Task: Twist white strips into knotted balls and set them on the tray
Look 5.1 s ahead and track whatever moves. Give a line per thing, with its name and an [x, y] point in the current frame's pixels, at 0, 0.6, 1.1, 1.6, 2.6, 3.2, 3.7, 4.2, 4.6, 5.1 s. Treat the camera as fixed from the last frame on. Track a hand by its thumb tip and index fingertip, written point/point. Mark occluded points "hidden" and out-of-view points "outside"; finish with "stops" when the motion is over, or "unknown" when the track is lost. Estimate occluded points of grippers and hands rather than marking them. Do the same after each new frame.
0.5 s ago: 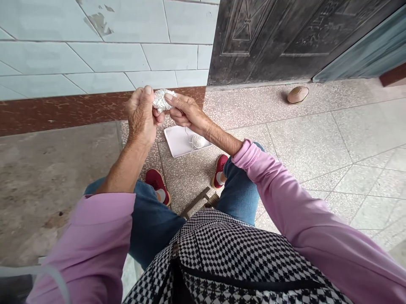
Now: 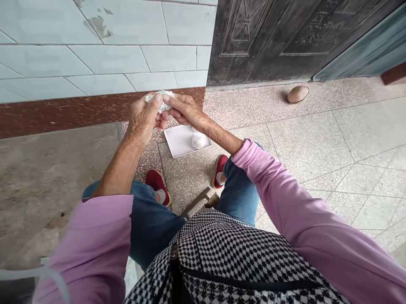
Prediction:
white wound strip bundle: [160, 101] [152, 101] [172, 114] [162, 101] [169, 108] [160, 107] [164, 106] [149, 100] [172, 114] [164, 104]
left hand: [162, 90]/[161, 102] [144, 79]/[145, 104] [176, 113]/[170, 111] [167, 109]/[153, 100] [171, 118]/[163, 100] [165, 116]/[155, 104] [170, 117]/[159, 101] [159, 102]/[138, 95] [173, 122]/[166, 108] [167, 113]/[154, 99]
right hand: [151, 87]/[163, 105] [150, 116]/[163, 126] [165, 86]/[177, 105] [159, 94]/[172, 109] [159, 98]/[176, 106] [161, 105]/[173, 115] [156, 97]/[177, 111] [149, 123]/[170, 127] [162, 89]/[179, 104] [162, 100]/[177, 110]

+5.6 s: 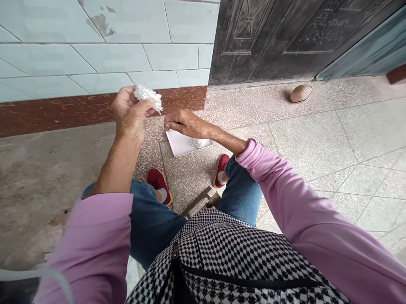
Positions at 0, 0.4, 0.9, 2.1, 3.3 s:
white wound strip bundle: [148, 97] [170, 109] [157, 101] [161, 99] [164, 110]
left hand: [156, 101]/[141, 92] [171, 117]/[163, 101] [165, 108]/[145, 96] [164, 109]/[144, 96] [169, 119]/[164, 106]
right hand: [156, 125]/[172, 129] [172, 93]/[179, 106] [162, 119]/[172, 126] [160, 113]/[169, 124] [162, 104]/[176, 116]

